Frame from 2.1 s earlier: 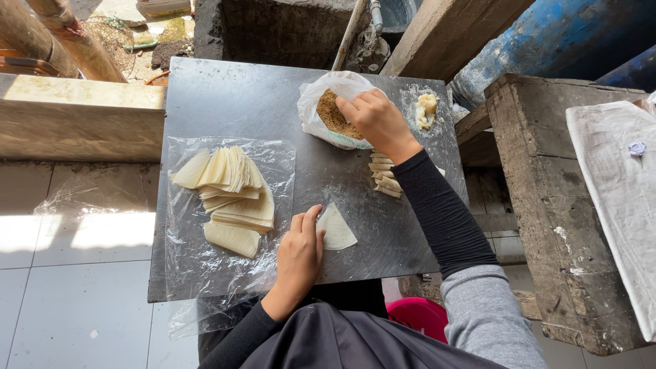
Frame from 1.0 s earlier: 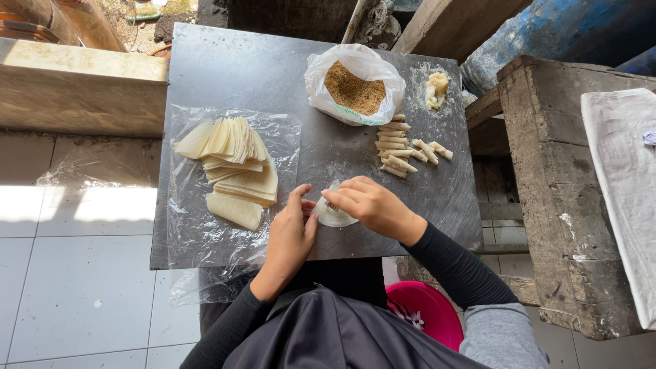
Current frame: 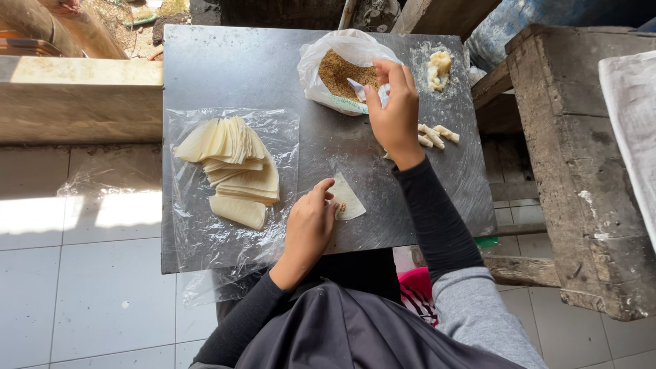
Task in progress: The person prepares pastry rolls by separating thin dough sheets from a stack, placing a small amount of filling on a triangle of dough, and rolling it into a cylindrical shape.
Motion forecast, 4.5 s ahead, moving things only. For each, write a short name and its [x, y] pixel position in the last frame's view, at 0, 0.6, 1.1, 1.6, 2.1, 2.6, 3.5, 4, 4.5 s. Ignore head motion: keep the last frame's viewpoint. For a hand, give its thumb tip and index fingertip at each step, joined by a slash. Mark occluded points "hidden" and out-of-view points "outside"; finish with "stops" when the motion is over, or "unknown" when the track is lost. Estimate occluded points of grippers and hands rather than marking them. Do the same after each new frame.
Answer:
left hand: [335, 204]/[329, 179] [340, 207]/[346, 187] [343, 215]/[344, 184] [337, 222]/[342, 184] [343, 205]/[345, 185] [339, 204]/[342, 181] [338, 195]/[331, 172] stops
right hand: [368, 87]/[375, 65] [366, 207]/[369, 189] [350, 207]/[353, 184] [346, 214]/[354, 179] [347, 203]/[354, 173] [350, 204]/[353, 175] [347, 196]/[358, 170] [349, 194]/[356, 168] [346, 191]/[354, 167]

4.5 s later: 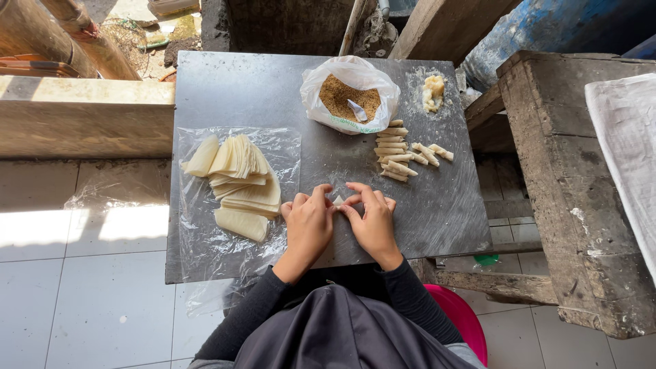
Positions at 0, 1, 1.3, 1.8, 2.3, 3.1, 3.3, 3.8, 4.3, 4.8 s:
triangular dough wrapper for a pastry roll: [337, 204] [324, 173] [328, 173] [336, 185] [339, 182] [339, 183] [349, 188] [382, 189] [401, 184] [418, 179]
small stack of triangular dough sheets: [241, 223] [241, 223] [241, 223] [241, 223] [241, 223] [241, 223] [241, 223] [241, 223] [248, 232] [200, 230]
left hand: [332, 204]/[329, 186] [318, 182]/[299, 160] [320, 185]/[306, 165] [329, 190]/[319, 169] [335, 195]/[312, 165] [336, 193]/[312, 166] [343, 201]/[321, 170] [337, 217]/[314, 178] [244, 233]/[204, 208] [176, 236]/[156, 211]
right hand: [341, 205]/[348, 182] [357, 200]/[340, 186] [350, 199]/[337, 191] [362, 196]/[349, 186] [364, 196]/[345, 185] [365, 198]/[344, 188] [367, 193]/[365, 179] [394, 191]/[398, 176] [380, 171]/[390, 149] [280, 171]/[269, 150]

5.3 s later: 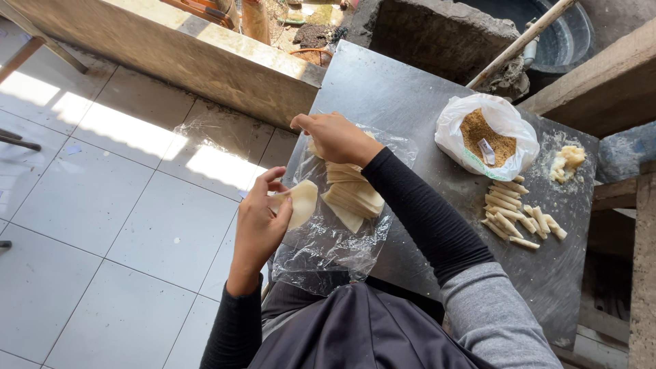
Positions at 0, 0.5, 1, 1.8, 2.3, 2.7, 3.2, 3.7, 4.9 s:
small stack of triangular dough sheets: [297, 203] [322, 153] [319, 147] [375, 101] [355, 130] [399, 99] [401, 97] [339, 150] [371, 117]
thin bunch of dough sheets: hidden hidden hidden [324, 137] [341, 136] hidden hidden hidden hidden
left hand: [288, 200]/[282, 170] [309, 170]/[310, 139] [317, 140]/[314, 118] [332, 129]/[301, 82] [349, 131]/[329, 89] [321, 126]/[302, 86] [318, 162]/[326, 128] [321, 153]/[321, 127] [344, 142]/[323, 107]
right hand: [311, 135]/[295, 126] [327, 147]/[318, 138] [320, 148]/[323, 107] [366, 110]/[374, 67] [355, 132]/[356, 97] [389, 109]/[405, 71] [400, 90]/[410, 63] [330, 169]/[327, 132] [379, 112]/[381, 78]

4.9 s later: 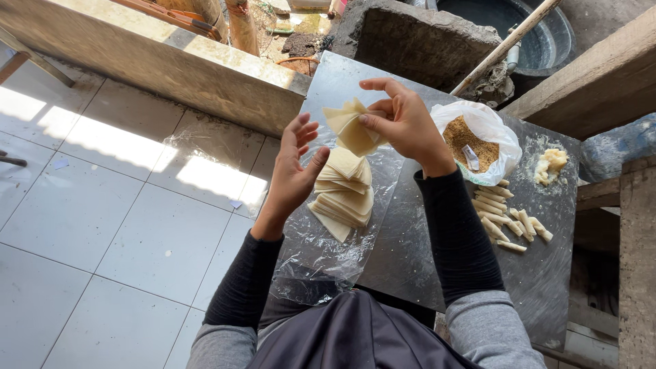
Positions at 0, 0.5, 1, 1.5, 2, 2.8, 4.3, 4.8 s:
large stack of triangular dough sheets: [343, 188] [343, 188] [343, 188] [343, 188] [346, 188] [348, 193] [399, 164] [410, 164]
small stack of triangular dough sheets: [353, 126] [348, 147] [353, 153] [412, 210] [415, 216] stops
fanned bunch of dough sheets: hidden hidden hidden hidden hidden hidden [348, 189] [235, 91]
left hand: [329, 151]/[306, 117] [336, 145]/[306, 109] [346, 155]/[323, 115] [321, 179]/[306, 137] [328, 191]/[318, 148] [328, 215]/[317, 171] [334, 184]/[340, 161] [226, 98]/[210, 64]
right hand: [361, 120]/[363, 86] [357, 129]/[351, 110] [354, 146]/[356, 114] [409, 195]/[404, 172] [345, 195]/[327, 154] [354, 196]/[345, 166] [407, 165]/[417, 144] [410, 163]/[421, 143]

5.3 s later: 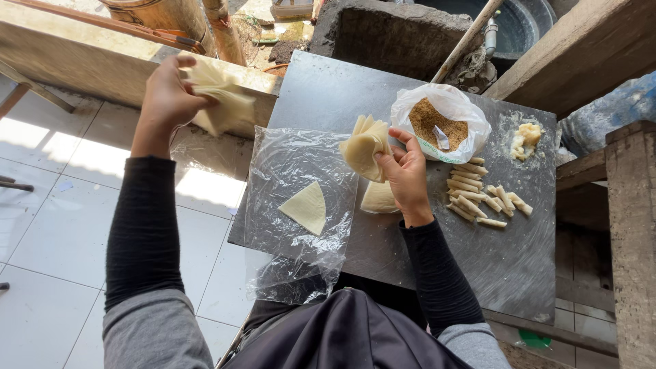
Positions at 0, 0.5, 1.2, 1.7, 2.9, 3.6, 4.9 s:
large stack of triangular dough sheets: [366, 148] [372, 148] [358, 164] [360, 155] [362, 154] [392, 147] [385, 140]
fanned bunch of dough sheets: [219, 96] [332, 219] hidden hidden hidden hidden hidden
single triangular dough sheet: [306, 208] [306, 208] [306, 208] [314, 204] [203, 108] [385, 167] hidden
clear plastic bag: [301, 213] [301, 213] [301, 213] [301, 213] [301, 213] [301, 213] [84, 139]
left hand: [219, 100]/[191, 60] [321, 204]/[356, 152] [357, 162]/[334, 94] [294, 199]/[288, 172] [189, 110]/[179, 87] [381, 134]/[372, 92] [61, 137]/[55, 126]
right hand: [379, 152]/[388, 131] [382, 151]/[393, 130] [365, 170]/[372, 138] [373, 163]/[382, 133] [372, 160]/[385, 130] [393, 148]/[402, 127] [397, 148]/[410, 128]

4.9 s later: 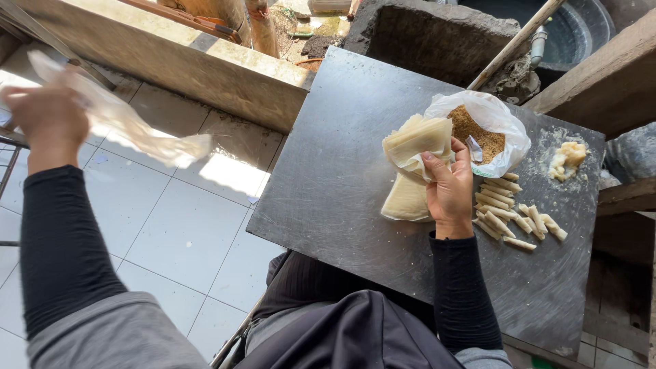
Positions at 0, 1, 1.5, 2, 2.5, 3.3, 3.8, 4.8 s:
large stack of triangular dough sheets: [418, 145] [442, 138] [442, 134] [389, 230] [358, 190] [310, 129] stops
small stack of triangular dough sheets: [407, 199] [407, 199] [407, 199] [407, 199] [407, 199] [407, 199] [402, 189] [311, 200]
clear plastic bag: [121, 115] [332, 83] [348, 132] [342, 138] [326, 149] [321, 165] [328, 159] [319, 166]
left hand: [101, 110]/[97, 100] [284, 19]/outside [347, 143]/[333, 96] [345, 176]/[342, 156] [357, 212]/[361, 201] [302, 244]/[317, 211] [351, 229]/[354, 190] [280, 219]/[264, 184]
right hand: [428, 154]/[444, 135] [448, 149]/[470, 130] [448, 150]/[473, 129] [417, 241]/[407, 195] [371, 203]/[371, 177] [329, 248]/[322, 217] [408, 187]/[431, 159] [313, 190]/[304, 164]

